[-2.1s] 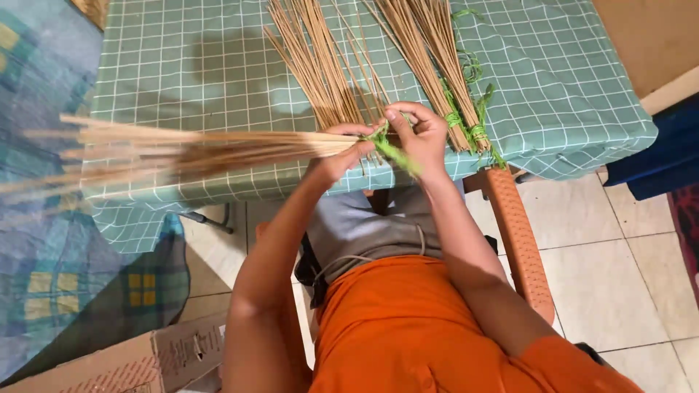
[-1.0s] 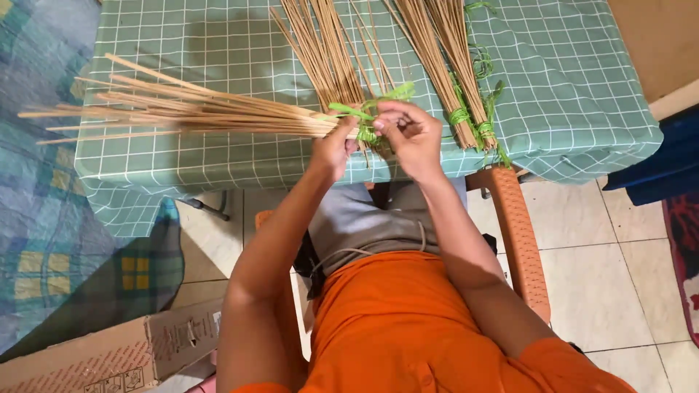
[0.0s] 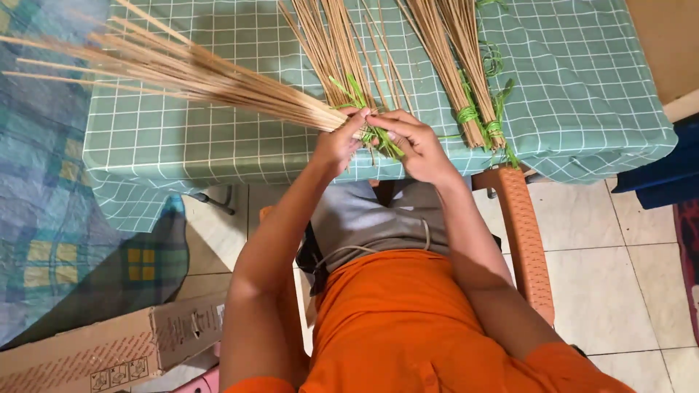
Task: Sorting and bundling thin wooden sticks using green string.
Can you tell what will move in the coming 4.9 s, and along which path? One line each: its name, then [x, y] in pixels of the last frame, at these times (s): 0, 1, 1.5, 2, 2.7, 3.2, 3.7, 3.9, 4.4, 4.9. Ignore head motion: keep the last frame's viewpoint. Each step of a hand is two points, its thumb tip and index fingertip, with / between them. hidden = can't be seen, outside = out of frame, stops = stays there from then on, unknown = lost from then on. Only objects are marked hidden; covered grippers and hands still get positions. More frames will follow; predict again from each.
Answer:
stick bundle tied with green string: [224, 83] [226, 107] [222, 106] [200, 66] [360, 22] [433, 36] [430, 56] stops
untied bunch of thin wooden sticks: [386, 57] [386, 57] [386, 57] [386, 57] [386, 57] [386, 57] [386, 57] [383, 60] [396, 41] [261, 54]
left hand: [368, 110]/[364, 108] [389, 123]/[381, 128] [367, 103]/[358, 102] [335, 88]/[333, 94] [386, 125]/[380, 105] [353, 105]/[357, 98] [340, 90]/[359, 86] [336, 94]/[354, 89] [346, 95]/[361, 90] [296, 79]/[320, 89]
right hand: [388, 133]/[369, 122] [389, 121]/[387, 104] [395, 127]/[390, 121] [407, 142]/[402, 142] [408, 136]/[414, 98] [444, 110]/[443, 89] [396, 117]/[418, 125] [383, 122]/[402, 121] [407, 103]/[406, 103] [359, 129]/[367, 132]

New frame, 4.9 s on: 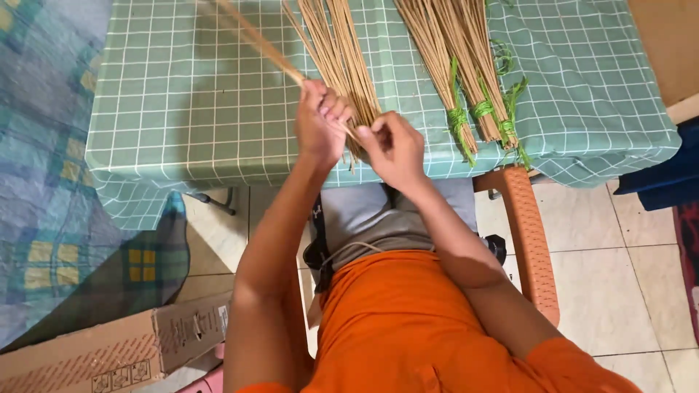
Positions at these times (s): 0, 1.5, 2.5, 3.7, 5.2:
untied bunch of thin wooden sticks: [278, 60] [330, 58] [315, 68] [322, 46] [308, 35]
left hand: [301, 80]/[325, 91] [340, 88]/[361, 98] [324, 86]/[346, 104] [342, 77]/[358, 90] [311, 73]/[340, 98]
right hand: [364, 131]/[372, 134] [418, 106]/[415, 104] [365, 175]/[368, 153] [422, 115]/[413, 117] [399, 129]/[409, 126]

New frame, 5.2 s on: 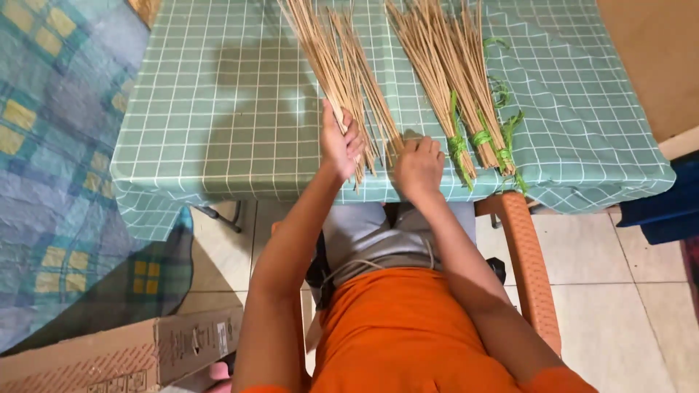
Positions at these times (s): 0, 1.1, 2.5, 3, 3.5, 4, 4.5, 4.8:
untied bunch of thin wooden sticks: [321, 68] [334, 72] [299, 68] [320, 69] [329, 76] [342, 74] [343, 77] [332, 82]
left hand: [322, 100]/[347, 124] [366, 111]/[377, 137] [305, 101]/[338, 124] [317, 101]/[344, 127] [324, 108]/[359, 125] [364, 109]/[370, 136] [335, 107]/[367, 128] [328, 103]/[354, 128]
right hand: [402, 154]/[411, 152] [374, 167]/[375, 168] [388, 146]/[391, 144] [390, 147]/[395, 147] [431, 133]/[431, 131] [367, 169]/[368, 173] [369, 176]/[376, 163] [382, 162]/[386, 169]

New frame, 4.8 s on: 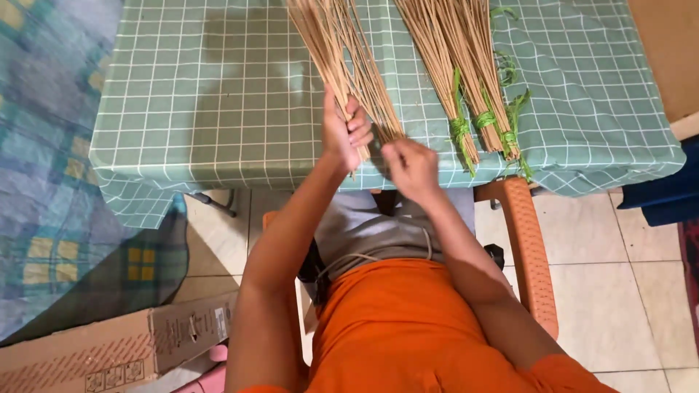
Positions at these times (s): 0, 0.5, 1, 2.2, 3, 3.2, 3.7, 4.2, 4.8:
untied bunch of thin wooden sticks: [325, 60] [327, 61] [329, 62] [347, 65] [357, 66] [349, 66] [373, 70] [367, 68] [340, 63]
left hand: [322, 84]/[350, 111] [326, 85]/[350, 113] [329, 89]/[352, 116] [344, 98]/[374, 121] [378, 97]/[384, 103] [361, 89]/[378, 97] [388, 103]/[394, 115] [380, 97]/[384, 121] [376, 84]/[376, 103]
right hand: [380, 148]/[384, 155] [394, 143]/[400, 144] [425, 124]/[429, 119] [448, 130]/[449, 137] [386, 160]/[391, 168] [381, 163]/[382, 169] [407, 140]/[405, 140] [459, 125]/[451, 125] [396, 161]/[395, 167]

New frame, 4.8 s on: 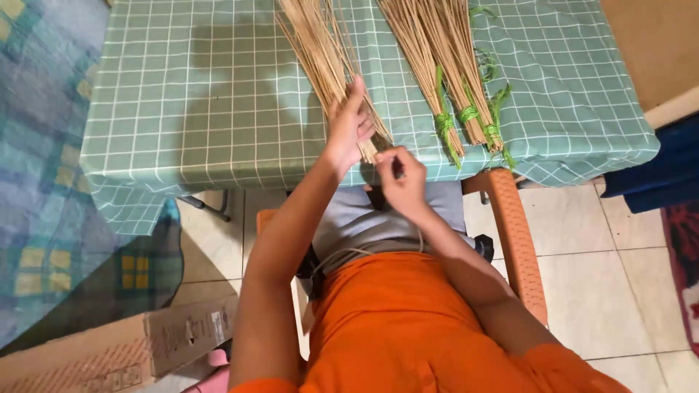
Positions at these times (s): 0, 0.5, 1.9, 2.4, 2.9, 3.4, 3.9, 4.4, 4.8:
untied bunch of thin wooden sticks: [327, 60] [376, 39] [363, 60] [317, 59] [317, 56] [324, 58] [330, 62] [311, 59] [325, 64]
left hand: [362, 80]/[363, 98] [416, 75]/[411, 116] [360, 93]/[367, 123] [324, 79]/[339, 106] [324, 82]/[342, 107] [333, 82]/[353, 99] [346, 87]/[360, 105] [320, 77]/[337, 107] [353, 83]/[357, 113]
right hand: [385, 155]/[384, 161] [466, 138]/[441, 123] [387, 14]/[370, 17] [379, 126]/[389, 122] [429, 104]/[424, 107] [370, 131]/[360, 135] [361, 137]/[359, 146] [383, 138]/[366, 145] [384, 122]/[382, 119]

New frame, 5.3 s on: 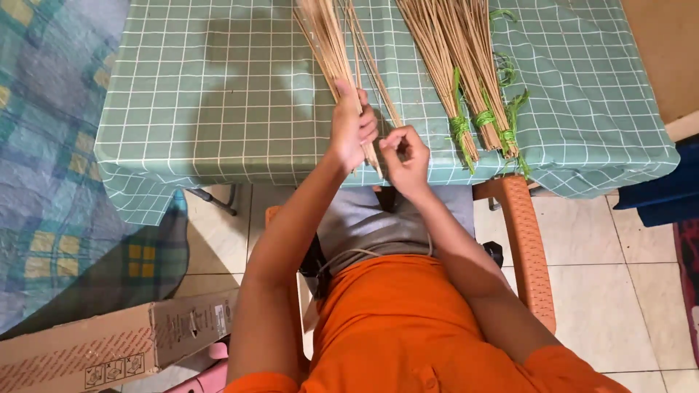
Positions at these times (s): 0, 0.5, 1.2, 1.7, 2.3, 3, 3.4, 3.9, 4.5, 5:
untied bunch of thin wooden sticks: [334, 60] [371, 61] [331, 55] [328, 57] [330, 57] [346, 62] [354, 64] [338, 61] [317, 62] [368, 64]
few thin wooden sticks: [380, 87] [380, 87] [380, 87] [378, 79] [396, 65] [364, 63] hidden hidden hidden hidden
left hand: [338, 80]/[365, 106] [367, 100]/[395, 130] [325, 78]/[353, 106] [323, 78]/[349, 106] [327, 81]/[353, 109] [374, 90]/[383, 101] [383, 94]/[381, 111] [369, 95]/[364, 113] [357, 83]/[349, 111] [404, 119]/[408, 131]
right hand: [385, 141]/[386, 144] [416, 150]/[401, 139] [397, 133]/[412, 126] [399, 130]/[408, 132] [404, 124]/[409, 131] [379, 137]/[377, 140] [376, 143]/[376, 145] [367, 144]/[373, 146] [405, 169]/[391, 152] [402, 132]/[402, 130]

